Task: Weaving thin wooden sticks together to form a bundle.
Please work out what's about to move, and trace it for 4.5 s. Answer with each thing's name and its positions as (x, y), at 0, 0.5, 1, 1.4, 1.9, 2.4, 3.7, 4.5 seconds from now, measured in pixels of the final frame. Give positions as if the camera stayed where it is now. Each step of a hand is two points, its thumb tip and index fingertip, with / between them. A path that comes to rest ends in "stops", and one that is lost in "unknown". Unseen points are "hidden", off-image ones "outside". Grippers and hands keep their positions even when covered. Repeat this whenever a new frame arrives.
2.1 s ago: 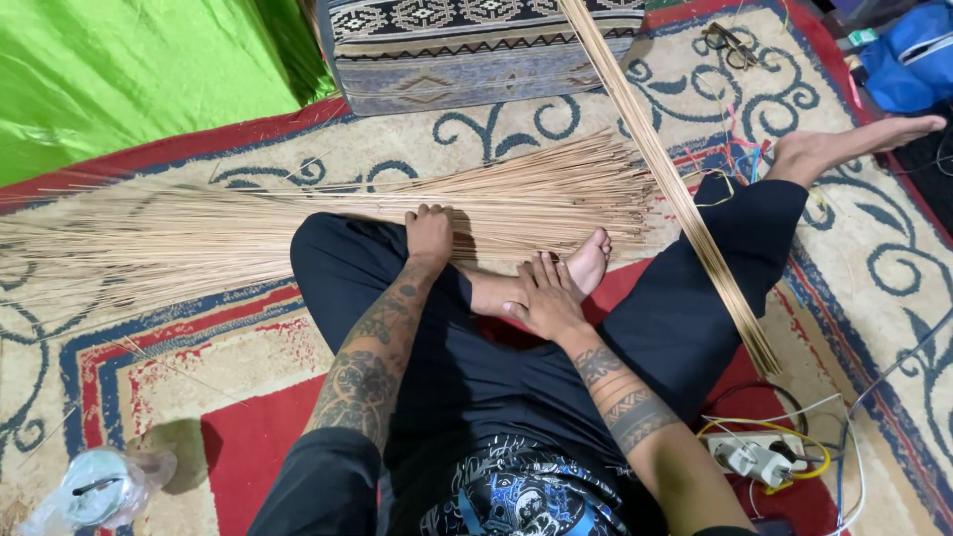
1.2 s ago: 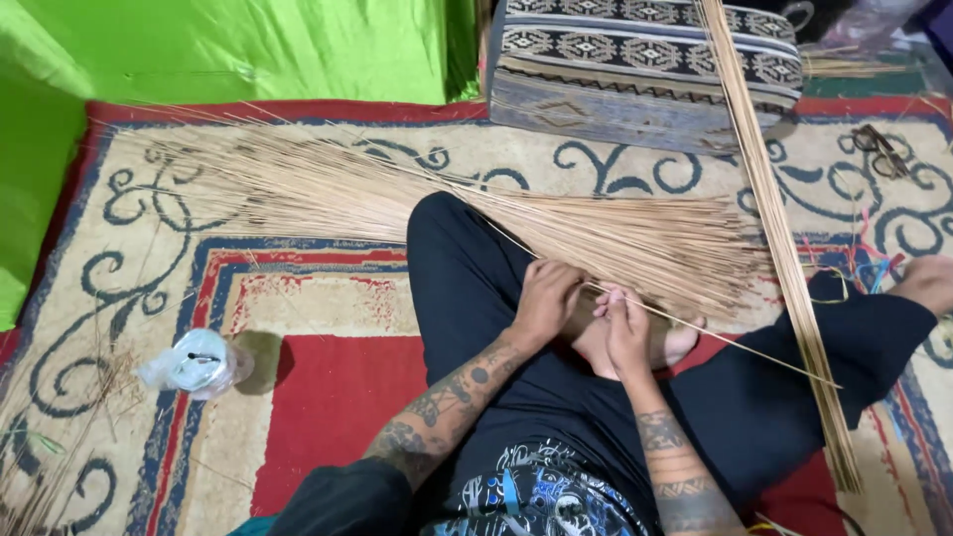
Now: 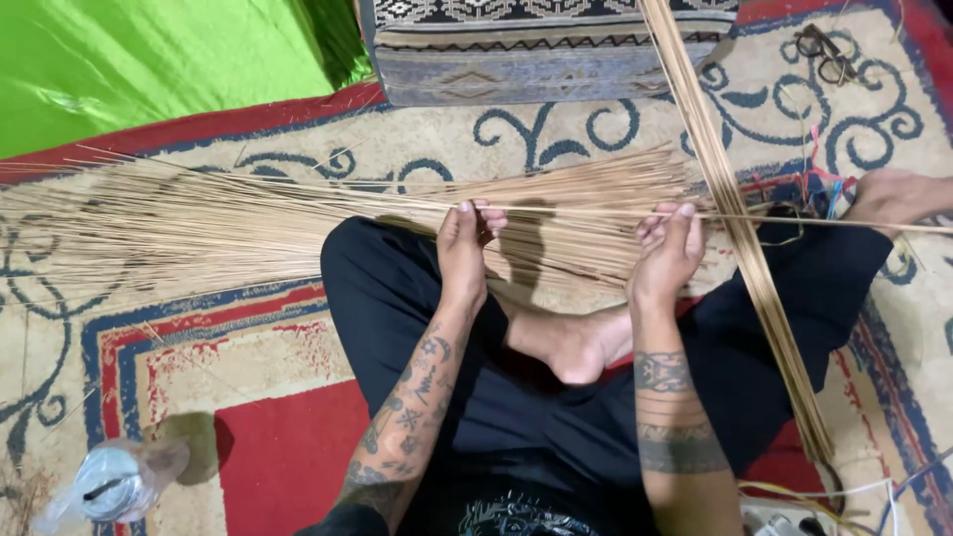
thin wooden stick: (551, 210) (545, 226) (507, 240) (570, 245) (455, 239) (541, 285) (533, 425) (551, 415)
left hand: (463, 205)/(485, 202) (468, 216)/(487, 217) (483, 232)/(495, 232) (463, 238)/(468, 232) (425, 231)/(432, 237) (518, 279)/(521, 280) (484, 282)/(494, 283) (481, 280)/(493, 292)
right hand: (690, 209)/(665, 206) (602, 223)/(588, 217) (589, 245)/(577, 238) (641, 244)/(615, 246) (744, 272)/(726, 269) (594, 285)/(576, 289) (487, 405)/(482, 390) (528, 407)/(505, 380)

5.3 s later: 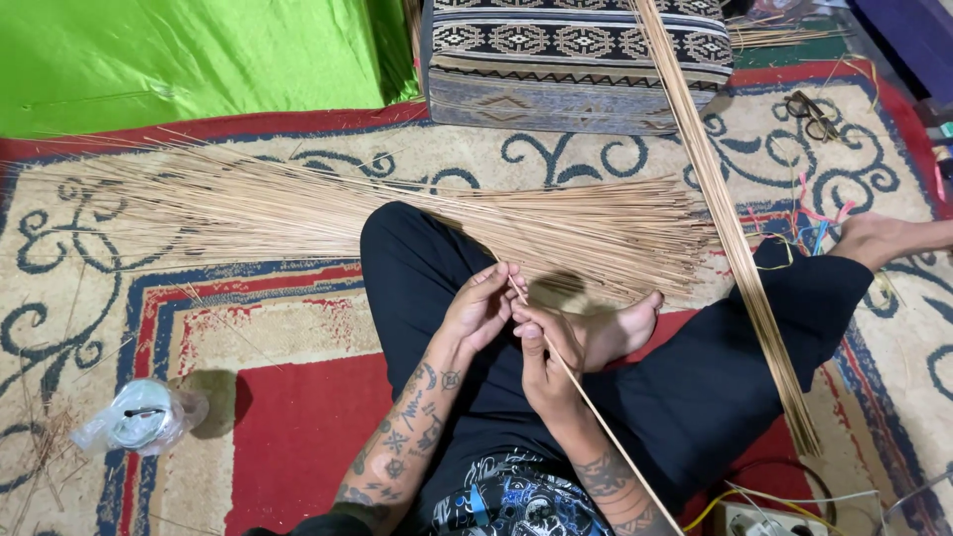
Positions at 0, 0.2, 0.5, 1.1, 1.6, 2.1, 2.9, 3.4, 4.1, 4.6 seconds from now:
thin wooden stick: (563, 365) (563, 359) (565, 360) (561, 356) (623, 336) (571, 270) (554, 269) hidden hidden hidden
narrow bundle of wooden sticks: (722, 211) (722, 211) (722, 211) (722, 211) (722, 211) (722, 211) (722, 211) (730, 193) (726, 207) (714, 189)
left hand: (505, 266)/(515, 268) (500, 257)/(520, 269) (500, 257)/(509, 262) (516, 271)/(538, 267) (519, 277)/(533, 260) (426, 245)/(429, 243) (481, 245)/(484, 241) (544, 266)/(542, 256) (539, 262)/(534, 257) (529, 236)/(534, 241)
right hand: (530, 321)/(517, 308) (535, 319)/(515, 308) (534, 323)/(522, 305) (532, 316)/(519, 305) (562, 300)/(543, 295) (570, 291)/(576, 266) (637, 298)/(633, 291) (777, 303)/(776, 297) (750, 306)/(760, 297) (608, 307)/(606, 296)

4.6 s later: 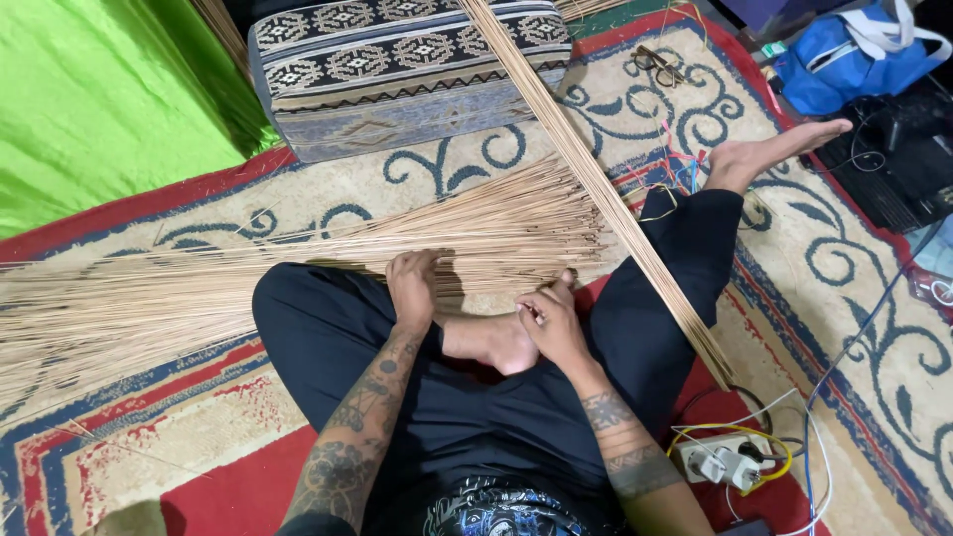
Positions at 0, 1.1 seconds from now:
left hand: (428, 259)/(436, 262) (426, 288)/(436, 270)
right hand: (522, 308)/(517, 298) (606, 301)/(590, 306)

